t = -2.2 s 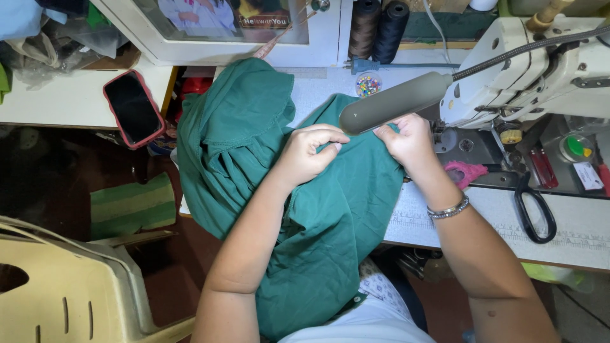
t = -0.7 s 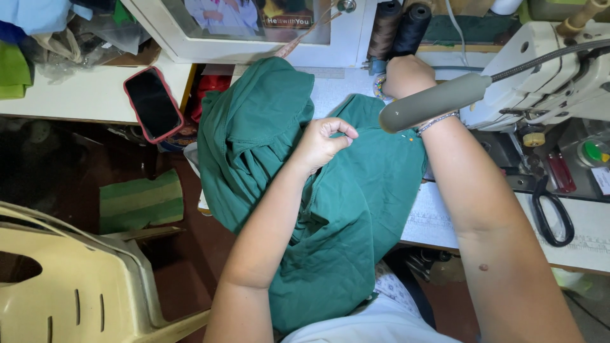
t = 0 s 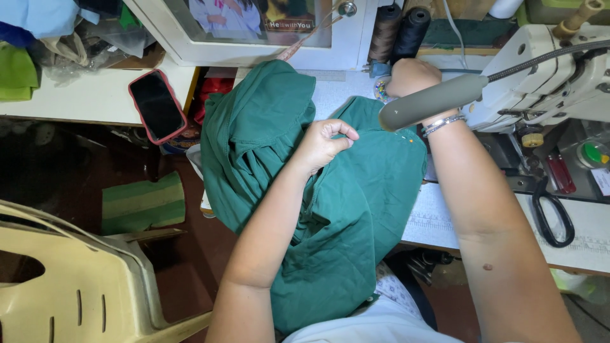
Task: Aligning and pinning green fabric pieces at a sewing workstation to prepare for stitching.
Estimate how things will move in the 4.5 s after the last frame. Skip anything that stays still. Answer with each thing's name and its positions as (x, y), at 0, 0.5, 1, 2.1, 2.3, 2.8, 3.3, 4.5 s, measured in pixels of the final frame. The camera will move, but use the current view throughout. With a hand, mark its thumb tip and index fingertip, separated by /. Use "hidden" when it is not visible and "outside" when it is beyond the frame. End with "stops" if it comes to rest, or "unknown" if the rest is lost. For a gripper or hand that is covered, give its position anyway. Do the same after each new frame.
right hand: (396, 87)/(402, 91) (392, 92)/(398, 96) (407, 86)/(405, 93) (391, 81)/(390, 87) (397, 84)/(387, 88) (405, 75)/(396, 75) (393, 79)/(389, 84) (395, 69)/(390, 74)

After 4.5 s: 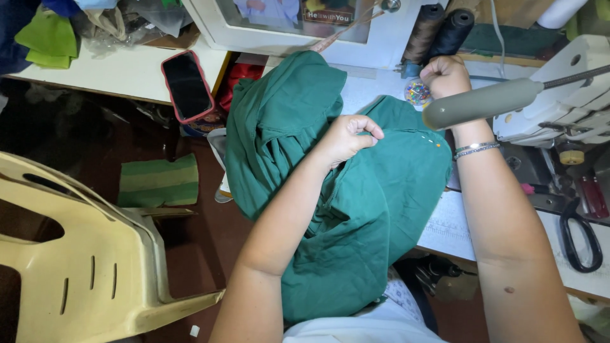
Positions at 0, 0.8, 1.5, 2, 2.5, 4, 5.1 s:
left hand: (376, 141)/(381, 136) (375, 143)/(383, 133) (372, 144)/(382, 124) stops
right hand: (428, 73)/(422, 77) (392, 143)/(392, 139) (387, 141)/(392, 146) (385, 139)/(385, 136) (387, 139)/(386, 137) (385, 140)/(382, 136) (381, 141)/(382, 133)

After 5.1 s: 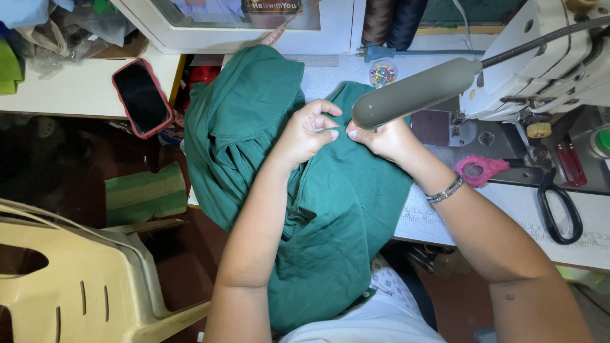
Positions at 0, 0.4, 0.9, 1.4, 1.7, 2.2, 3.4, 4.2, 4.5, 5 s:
left hand: (336, 136)/(340, 113) (330, 138)/(333, 116) (332, 138)/(336, 119) (332, 136)/(336, 115) (336, 137)/(338, 116) (329, 134)/(329, 112) (333, 132)/(340, 121) (332, 132)/(337, 113) (322, 122)/(321, 102) (314, 256)/(278, 211)
right hand: (345, 131)/(345, 123) (344, 128)/(346, 128) (347, 134)/(350, 142) (345, 131)/(345, 125) (344, 132)/(344, 123) (345, 126)/(346, 124) (342, 122)/(340, 118) (347, 128)/(347, 118) (358, 117)/(357, 108) (386, 130)/(380, 124)

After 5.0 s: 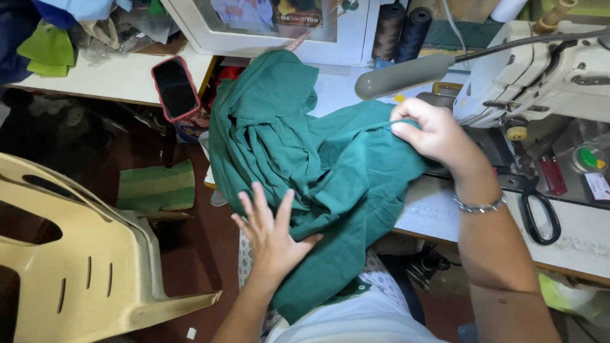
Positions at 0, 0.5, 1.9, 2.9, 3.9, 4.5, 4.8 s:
green fabric garment: (310, 171) (316, 178) (311, 143) (310, 147) (298, 161) (294, 158) (292, 158)
left hand: (319, 238)/(290, 191) (265, 224)/(272, 206) (388, 168)/(366, 139) (326, 167)/(334, 140) (285, 182)/(269, 174) (349, 184)/(349, 184) (344, 177)/(343, 178)
right hand: (392, 127)/(388, 122) (452, 164)/(454, 158) (426, 169)/(425, 161) (413, 154)/(409, 149) (398, 163)/(396, 154) (404, 159)/(405, 151) (401, 157)/(402, 154)

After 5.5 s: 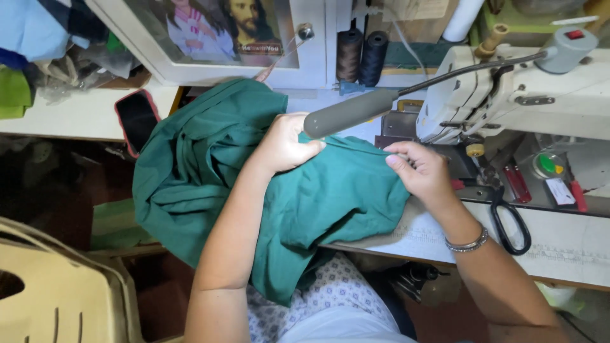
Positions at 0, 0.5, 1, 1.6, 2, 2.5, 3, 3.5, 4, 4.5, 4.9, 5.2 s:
left hand: (321, 143)/(325, 138) (322, 152)/(315, 154) (321, 150)/(314, 153) (322, 152)/(319, 150) (325, 153)/(328, 137) (323, 148)/(326, 137) (320, 149)/(324, 149) (318, 155)/(322, 146) (319, 148)/(319, 141) (316, 150)/(317, 139) (314, 143)/(317, 132) (316, 148)/(317, 138)
right hand: (387, 154)/(387, 148) (388, 156)/(387, 154) (367, 161)/(364, 147) (365, 156)/(366, 151) (357, 158)/(359, 152) (364, 151)/(364, 150) (364, 152)/(364, 150) (369, 147)/(368, 152) (376, 149)/(366, 137) (375, 162)/(367, 133) (373, 158)/(367, 139) (370, 147)/(370, 146)

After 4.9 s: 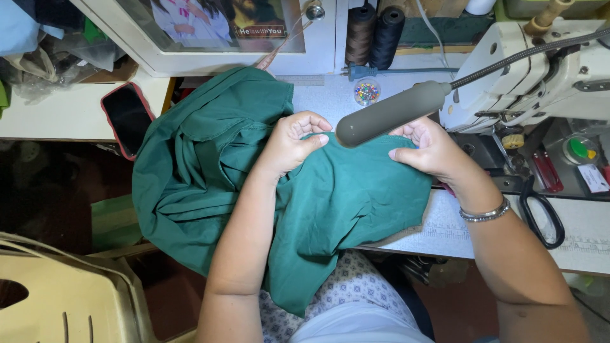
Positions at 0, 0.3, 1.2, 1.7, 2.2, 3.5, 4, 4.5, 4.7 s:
left hand: (328, 138)/(330, 126) (329, 144)/(330, 133) (328, 141)/(325, 135) (323, 145)/(330, 141) (324, 145)/(332, 140) (323, 145)/(330, 138) (326, 148)/(330, 137) stops
right hand: (392, 152)/(385, 131) (389, 140)/(388, 138) (388, 135)/(388, 138) (379, 137)/(384, 139) (379, 90)/(374, 91) (361, 125)/(362, 131) (336, 134)/(352, 147) (335, 146)/(345, 146) (336, 145)/(351, 150)

